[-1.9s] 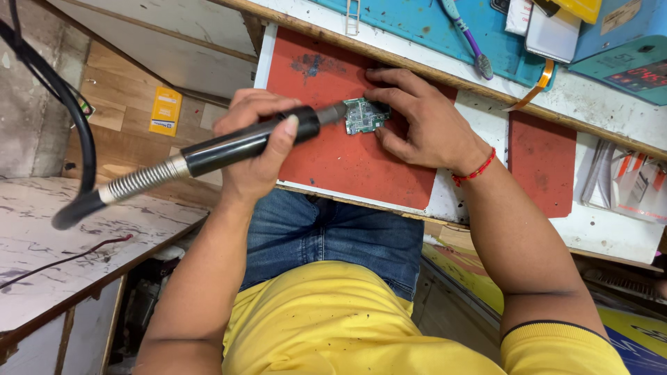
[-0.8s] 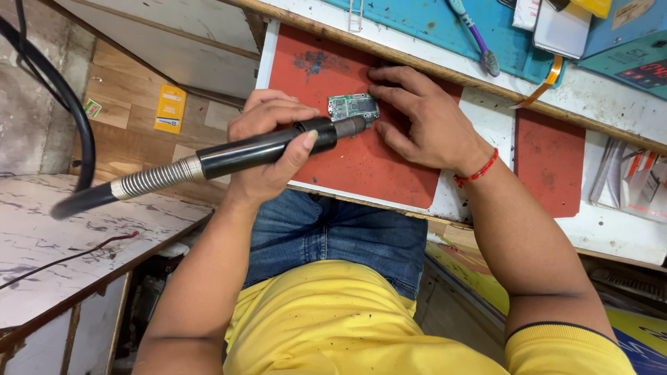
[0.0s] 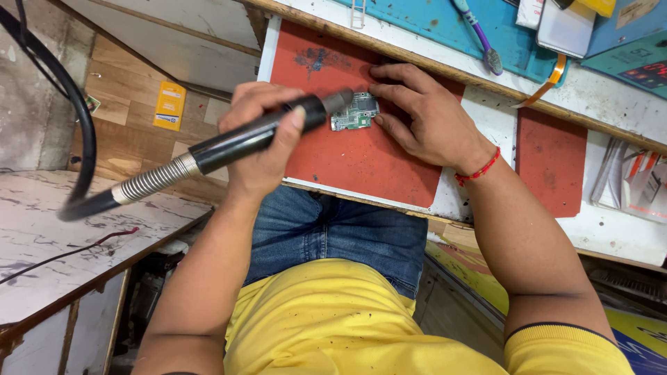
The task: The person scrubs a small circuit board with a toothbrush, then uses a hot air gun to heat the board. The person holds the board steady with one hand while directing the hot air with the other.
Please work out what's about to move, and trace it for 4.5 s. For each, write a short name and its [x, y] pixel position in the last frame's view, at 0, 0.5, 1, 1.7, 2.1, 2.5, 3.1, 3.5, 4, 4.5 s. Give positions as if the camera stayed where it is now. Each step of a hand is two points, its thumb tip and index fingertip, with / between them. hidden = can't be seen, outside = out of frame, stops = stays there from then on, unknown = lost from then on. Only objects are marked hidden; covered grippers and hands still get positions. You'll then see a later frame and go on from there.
left hand: [305, 119]/[299, 101] [307, 120]/[299, 101] [305, 121]/[300, 103] [302, 118]/[295, 103] [309, 128]/[302, 109] [300, 121]/[297, 106] [306, 125]/[300, 105] [308, 125]/[301, 105] [304, 126]/[299, 109] [292, 122]/[288, 108]

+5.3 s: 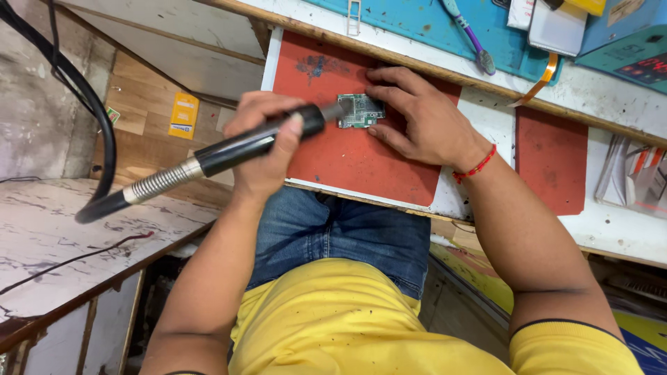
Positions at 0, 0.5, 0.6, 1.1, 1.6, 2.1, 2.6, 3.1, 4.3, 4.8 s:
left hand: [298, 115]/[293, 100] [302, 121]/[297, 105] [302, 122]/[297, 105] [307, 121]/[299, 104] [305, 122]/[298, 104] [296, 123]/[293, 107] [297, 122]/[294, 108] [299, 127]/[295, 114] [304, 125]/[295, 107] [305, 123]/[297, 106]
right hand: [375, 130]/[366, 88] [381, 119]/[366, 87] [381, 119]/[365, 86] [379, 119]/[366, 87] [378, 118]/[368, 88] [380, 118]/[371, 90] [378, 129]/[366, 82] [380, 129]/[365, 89] [381, 121]/[364, 89] [377, 122]/[365, 90]

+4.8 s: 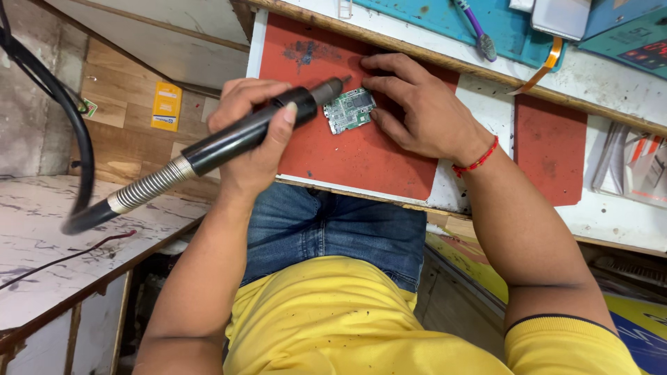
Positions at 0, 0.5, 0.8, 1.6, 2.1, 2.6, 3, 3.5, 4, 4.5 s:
black hot air gun: [229, 141] [227, 145] [240, 154] [223, 145] [220, 142] [226, 146] [228, 144] [227, 143] [230, 145] [235, 148]
small green circuit board: [349, 109] [351, 110] [349, 108] [354, 104] [362, 99] [361, 98] [362, 102] [356, 104] [349, 109] [348, 110]

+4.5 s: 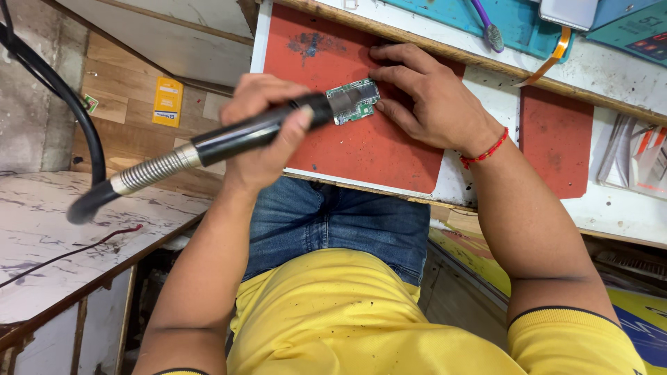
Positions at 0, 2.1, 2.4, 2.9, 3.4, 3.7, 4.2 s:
black hot air gun: [240, 138] [239, 142] [241, 145] [240, 142] [235, 137] [228, 135] [221, 128]
small green circuit board: [353, 101] [353, 97] [352, 97] [353, 97] [366, 96] [372, 88] [370, 92]
left hand: [312, 115]/[301, 98] [312, 121]/[301, 105] [316, 128]/[307, 110] [314, 123]/[304, 107] [303, 113]/[294, 99] [298, 111]/[292, 98] [293, 108]/[289, 97]
right hand: [382, 107]/[371, 73] [380, 102]/[374, 72] [381, 103]/[373, 72] [381, 104]/[373, 72] [379, 123]/[372, 71] [386, 115]/[377, 69] [394, 110]/[376, 71]

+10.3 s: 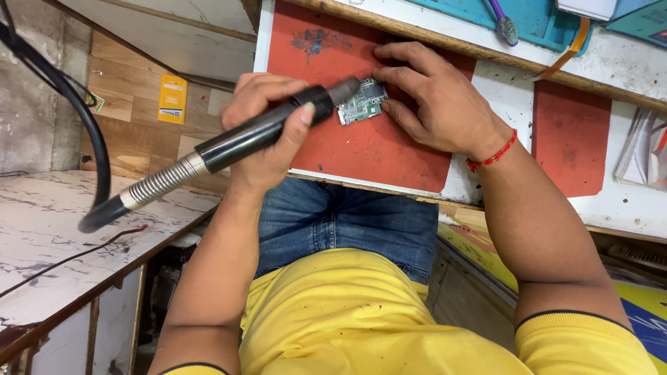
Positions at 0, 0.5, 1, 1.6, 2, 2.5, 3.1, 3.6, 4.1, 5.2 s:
black hot air gun: [243, 140] [234, 135] [236, 140] [229, 140] [228, 139] [219, 136] [234, 146] [246, 147] [242, 147] [237, 140]
left hand: [321, 120]/[308, 98] [306, 114]/[298, 97] [305, 113]/[298, 98] [299, 114]/[292, 99] [295, 112]/[290, 100] [288, 111]/[284, 99] [298, 112]/[290, 99] [308, 117]/[300, 100] stops

